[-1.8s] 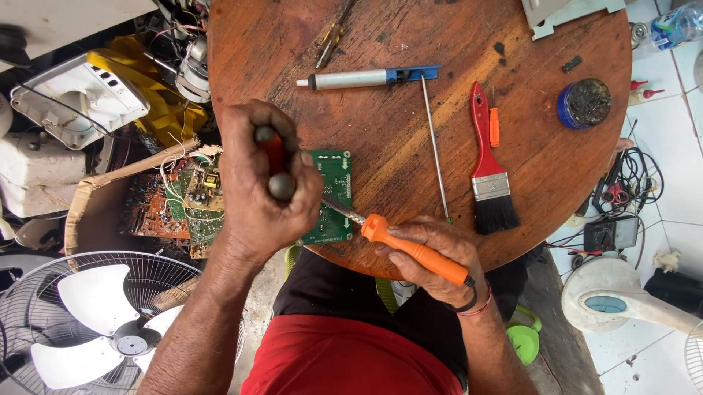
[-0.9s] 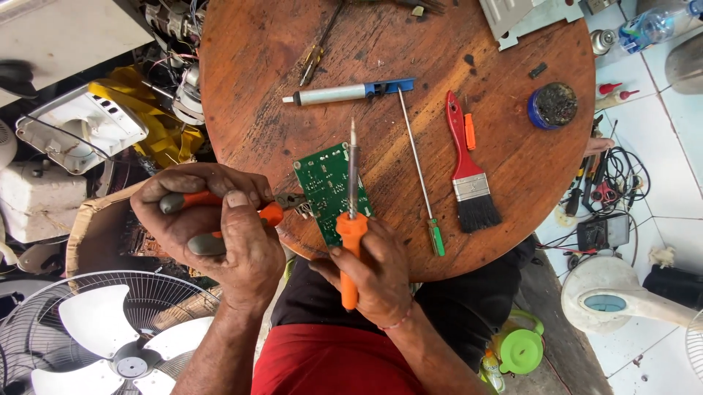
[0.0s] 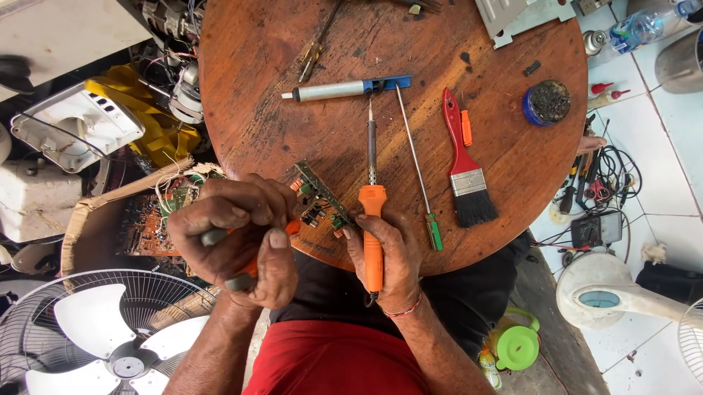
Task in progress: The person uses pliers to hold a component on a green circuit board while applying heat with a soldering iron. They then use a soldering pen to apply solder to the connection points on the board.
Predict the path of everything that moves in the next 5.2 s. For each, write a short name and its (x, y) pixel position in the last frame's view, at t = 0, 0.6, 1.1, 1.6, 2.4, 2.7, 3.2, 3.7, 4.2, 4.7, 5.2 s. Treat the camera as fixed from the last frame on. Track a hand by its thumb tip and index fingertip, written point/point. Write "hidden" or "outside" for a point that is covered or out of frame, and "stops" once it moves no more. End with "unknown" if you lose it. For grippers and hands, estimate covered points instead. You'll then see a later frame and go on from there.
orange soldering iron: (372, 200) (369, 204) (368, 205) (368, 208) (410, 275) (410, 307) (403, 302) (401, 298) (404, 300) (398, 304) (388, 303)
orange-handled pliers: (275, 233) (254, 216) (234, 192) (233, 178) (317, 237) (337, 266) (342, 267) (341, 266) stops
small green circuit board: (322, 199) (316, 189) (305, 174) (297, 169) (322, 172) (342, 195) (353, 198) stops
small green resistor: hidden hidden hidden hidden (308, 208) hidden hidden hidden hidden hidden (325, 225)
left hand: (274, 221)/(233, 223) (259, 206)/(226, 193) (249, 188)/(234, 173) (254, 182)/(249, 168) (347, 296)/(334, 321) (355, 336)/(361, 358) (359, 342)/(367, 360) (359, 342)/(367, 359) (359, 343)/(366, 361) (362, 345)/(366, 359) (361, 344)/(363, 354)
right hand: (347, 230)/(361, 217) (347, 238)/(360, 223) (348, 239)/(359, 225) (350, 241)/(360, 227) (395, 320)/(406, 294) (419, 352)/(427, 318) (420, 341)/(427, 310) (417, 338)/(423, 306) (421, 338)/(425, 306) (409, 340)/(413, 311) (387, 337)/(396, 315)

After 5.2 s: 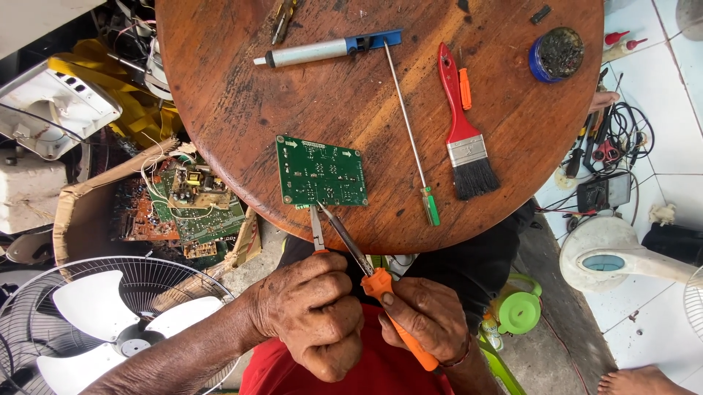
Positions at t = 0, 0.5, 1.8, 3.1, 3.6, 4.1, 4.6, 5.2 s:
orange soldering iron: (378, 284) (391, 261) (376, 282) (399, 258) (409, 234) (410, 245) (406, 247) (415, 256)
left hand: (345, 333)/(348, 342) (355, 314)/(353, 325) (352, 331)/(359, 337) (343, 334)/(347, 336) (340, 330)/(341, 337) (339, 330)/(342, 338) (342, 331)/(338, 334) (341, 326)/(343, 337)
right hand: (379, 318)/(386, 297) (379, 299)/(394, 282) (380, 318)/(390, 296) (416, 294)/(417, 264) (437, 256)/(425, 228) (439, 273)/(426, 241) (432, 274)/(422, 245) (439, 288)/(433, 254)

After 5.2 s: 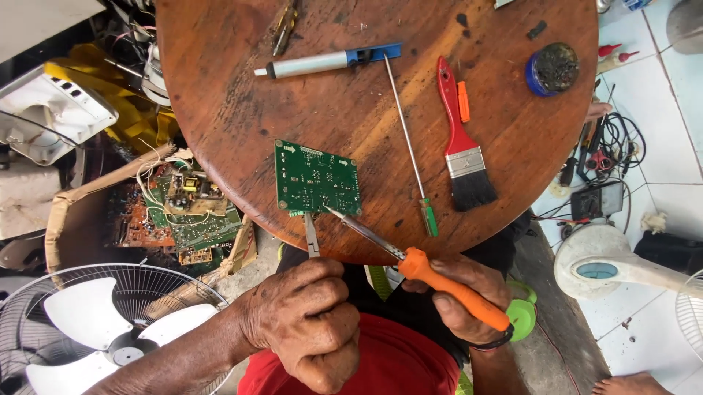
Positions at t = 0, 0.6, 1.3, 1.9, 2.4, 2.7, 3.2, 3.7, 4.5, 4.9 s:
orange soldering iron: (415, 264) (351, 179) (363, 164) (382, 167) (411, 220) (442, 239) (509, 143) (554, 121) (543, 275) (464, 262)
orange-handled pliers: (313, 250) (284, 214) (271, 206) (175, 234) (253, 256) (284, 283) (246, 248) (269, 217) (203, 186) (31, 265)
small green circuit board: (316, 179) (301, 165) (315, 146) (324, 159) (324, 159) (324, 159) (324, 159) (324, 159) (269, 171) (79, 233)
small green resistor: (297, 214) (278, 195) (268, 202) (268, 210) (336, 231) (352, 237) (393, 136) (431, 42) stops
left hand: (342, 338)/(345, 349) (309, 276)/(291, 291) (304, 281)/(280, 280) (107, 241)/(49, 226) (172, 253)/(156, 238) (199, 288)/(175, 264) (159, 262)/(140, 233) (267, 216)/(262, 172) (211, 190)/(211, 176) (32, 267)/(21, 245)
right hand: (439, 297)/(434, 263) (336, 215)/(341, 196) (353, 195)/(360, 179) (365, 205)/(379, 183) (355, 283)/(401, 255) (377, 296)/(427, 275) (431, 187)/(464, 168) (477, 157)/(503, 145) (494, 296)/(521, 290) (424, 287)/(449, 283)

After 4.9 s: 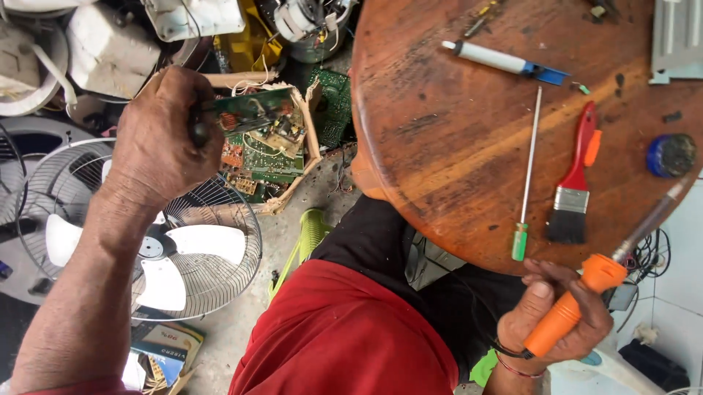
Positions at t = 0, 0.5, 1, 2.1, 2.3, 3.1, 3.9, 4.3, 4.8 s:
orange soldering iron: (601, 274) (462, 180) (457, 173) (454, 171) (454, 169) (490, 166) (618, 346) (575, 327) (578, 271)
orange-handled pliers: (201, 121) (230, 135) (307, 153) (318, 153) (319, 155) (288, 184) (446, 244) (435, 239) (437, 231)
small green circuit board: (253, 112) (264, 138) (327, 124) (334, 113) (334, 113) (378, 167) (513, 272) (498, 256) (493, 231)
left hand: (200, 122)/(205, 100) (240, 140)/(237, 127) (306, 135)/(300, 131) (313, 127)/(305, 123) (312, 127)/(305, 124) (309, 174)/(309, 166) (474, 260)/(473, 240) (466, 261)/(466, 241) (452, 249)/(464, 227)
right hand: (543, 284)/(574, 287) (429, 196)/(437, 188) (426, 198)/(433, 186) (426, 198)/(433, 183) (425, 197)/(432, 183) (431, 222)/(472, 190) (514, 337)/(576, 352) (502, 322)/(536, 336) (504, 279)/(545, 285)

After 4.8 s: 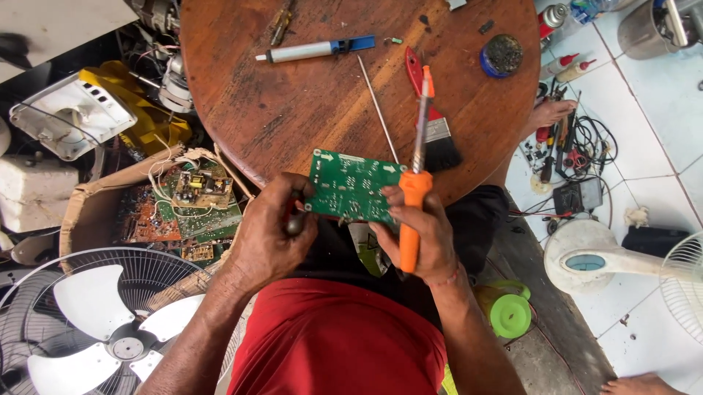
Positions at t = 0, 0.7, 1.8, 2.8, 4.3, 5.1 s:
orange soldering iron: (415, 188) (420, 164) (481, 213) (536, 168) (512, 89) (538, 149)
orange-handled pliers: (298, 211) (215, 132) outside stops
small green circuit board: (355, 189) (361, 162) (362, 165) (362, 165) (339, 144) (349, 138)
left hand: (313, 219)/(309, 197) (257, 124)/(214, 105) outside (389, 185)/(395, 141) (339, 179)/(315, 114) (343, 168)/(324, 110)
right hand: (371, 224)/(390, 212) (387, 199)/(403, 181) (449, 248)/(463, 229) (575, 187)/(544, 189) (500, 121)/(506, 92) (534, 163)/(560, 160)

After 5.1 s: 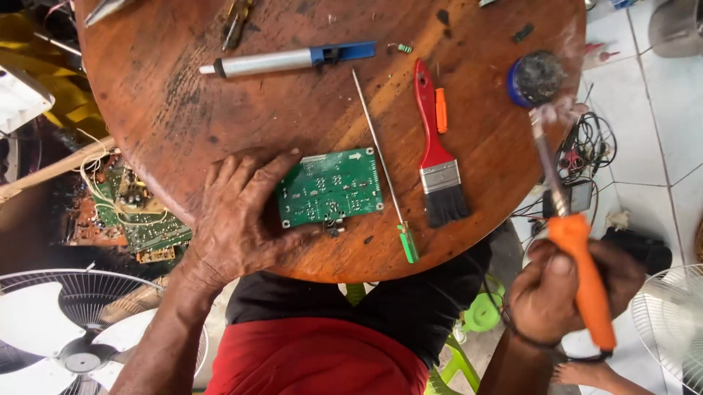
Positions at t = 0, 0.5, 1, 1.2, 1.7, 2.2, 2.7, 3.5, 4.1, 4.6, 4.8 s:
orange soldering iron: (569, 234) (429, 282) (432, 253) (423, 233) (418, 214) (422, 243) (436, 279) (438, 286) (386, 303) (378, 283) (377, 283)
small green circuit board: (330, 188) (327, 184) (323, 172) (317, 163) (317, 166) (309, 171) (307, 179) (307, 190) (318, 179) (318, 171) (317, 171)
left hand: (320, 231)/(296, 150) (319, 231)/(292, 148) (307, 223)/(275, 147) (301, 213)/(267, 141) (299, 218)/(263, 157) (292, 219)/(262, 160) (256, 183)/(260, 165) (255, 208)/(263, 172) (289, 235)/(269, 164) (290, 226)/(267, 151) (290, 226)/(266, 156)
right hand: (563, 257)/(593, 250) (437, 311)/(449, 289) (438, 279)/(455, 259) (429, 261)/(445, 241) (423, 237)/(438, 219) (431, 270)/(446, 247) (446, 308)/(460, 283) (446, 315)/(461, 288) (397, 331)/(409, 305) (388, 310)/(402, 286) (386, 309)/(400, 284)

